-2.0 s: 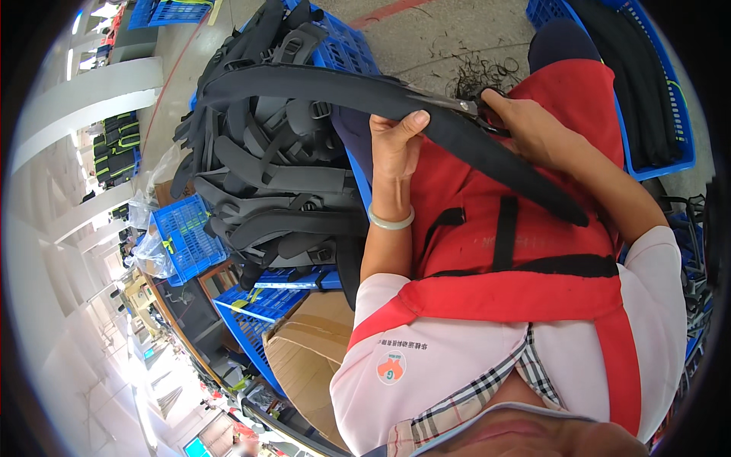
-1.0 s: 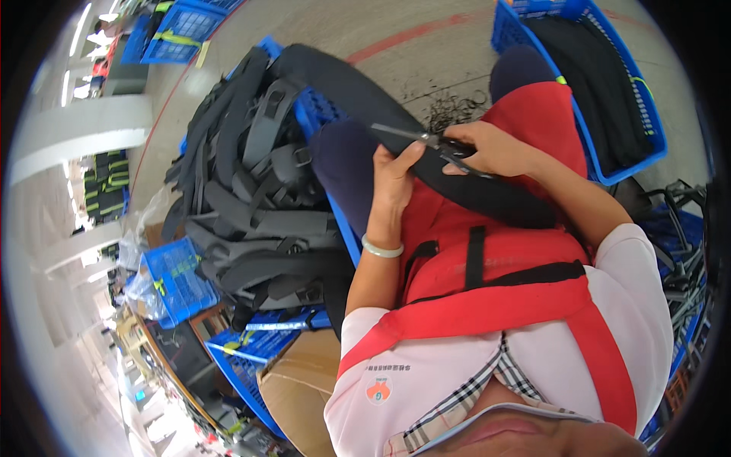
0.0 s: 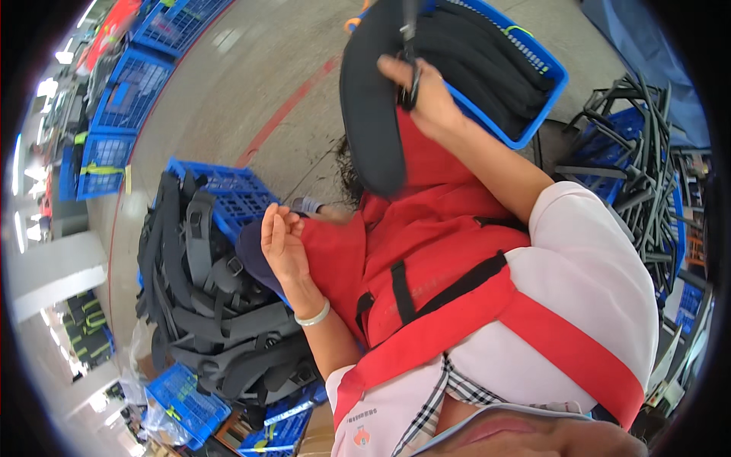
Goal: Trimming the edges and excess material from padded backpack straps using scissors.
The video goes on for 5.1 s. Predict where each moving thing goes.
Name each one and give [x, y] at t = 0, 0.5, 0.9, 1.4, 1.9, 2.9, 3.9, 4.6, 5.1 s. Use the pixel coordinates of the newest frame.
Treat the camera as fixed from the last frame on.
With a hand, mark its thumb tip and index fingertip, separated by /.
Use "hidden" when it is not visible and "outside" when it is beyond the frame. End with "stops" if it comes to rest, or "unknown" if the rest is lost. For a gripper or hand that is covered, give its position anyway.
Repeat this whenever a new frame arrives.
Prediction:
metal scissors with black handles: [409, 51] [458, 81] [409, 55] [356, 60] [341, 105] [315, 207] [350, 220] [348, 224] [345, 230]
dark padded backpack strap: [371, 86] [458, 65] hidden hidden hidden hidden hidden hidden hidden
dark padded backpack strap: hidden hidden hidden [266, 351] [226, 327] [231, 271] [244, 271] stops
left hand: [275, 220]/[273, 204] [309, 208]/[307, 195] [278, 242]/[271, 234] [262, 296]/[243, 327] [222, 335]/[215, 325] [303, 248]/[291, 243] [301, 253]/[286, 248] [313, 254]/[300, 250] [320, 255]/[306, 251]
right hand: [384, 63]/[387, 70] [449, 92]/[449, 89] [416, 57]/[408, 51] [371, 70]/[363, 60] [345, 125]/[342, 117] [322, 230]/[320, 215] [386, 253]/[370, 212] [377, 258]/[369, 219] [376, 261]/[358, 218]

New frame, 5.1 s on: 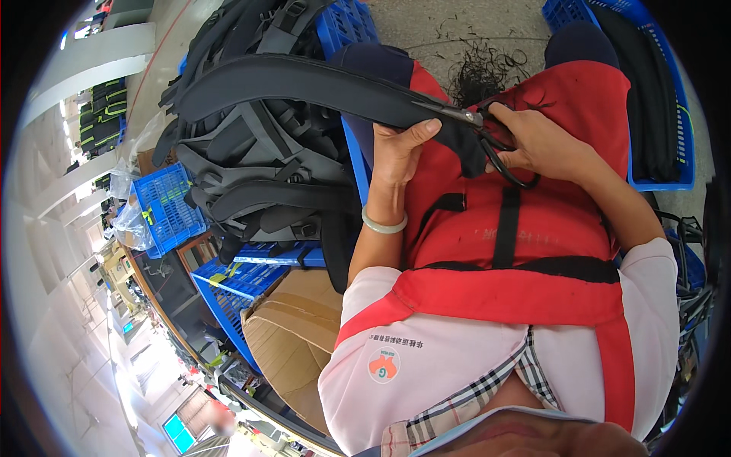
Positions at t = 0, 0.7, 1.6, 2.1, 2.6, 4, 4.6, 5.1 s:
metal scissors with black handles: [474, 119] [476, 114] [470, 108] [464, 104] [464, 101] [465, 93] [455, 77] [452, 83]
dark padded backpack strap: [340, 89] [349, 90] [363, 88] [354, 79] [369, 86] [379, 81] [360, 61] [364, 61]
left hand: [438, 123]/[424, 109] [413, 116]/[403, 90] [432, 117]/[420, 101] [417, 108]/[411, 86] [401, 101]/[393, 80] [418, 98]/[409, 83] [382, 67]/[373, 57] [391, 67]/[381, 54]
right hand: [489, 172]/[492, 117] [491, 146]/[493, 120] [498, 145]/[486, 109] [491, 142]/[484, 102] [489, 140]/[486, 106] [487, 121]/[481, 97] [470, 130]/[481, 102] [464, 137]/[471, 92]

